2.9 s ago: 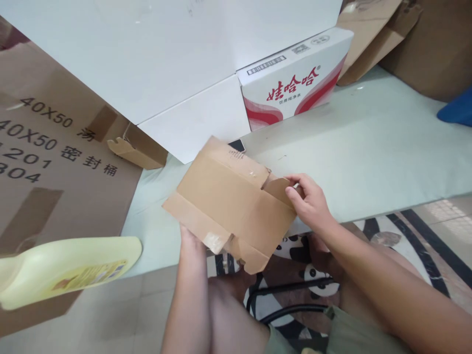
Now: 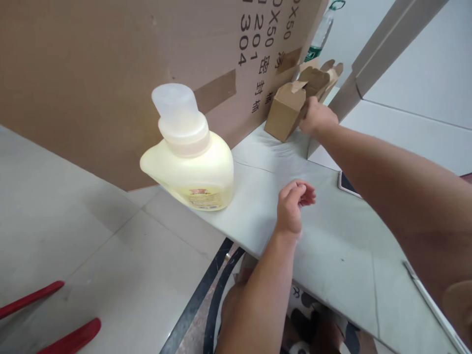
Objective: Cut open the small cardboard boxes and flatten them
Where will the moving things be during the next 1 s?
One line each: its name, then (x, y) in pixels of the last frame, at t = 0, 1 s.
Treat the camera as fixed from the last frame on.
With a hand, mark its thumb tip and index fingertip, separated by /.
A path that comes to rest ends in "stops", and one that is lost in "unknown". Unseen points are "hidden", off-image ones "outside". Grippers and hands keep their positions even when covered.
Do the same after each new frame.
small brown cardboard box with rounded tabs: (288, 110) (440, 292)
left hand: (306, 185)/(311, 191) (391, 227)/(374, 200)
right hand: (302, 118)/(309, 106) outside

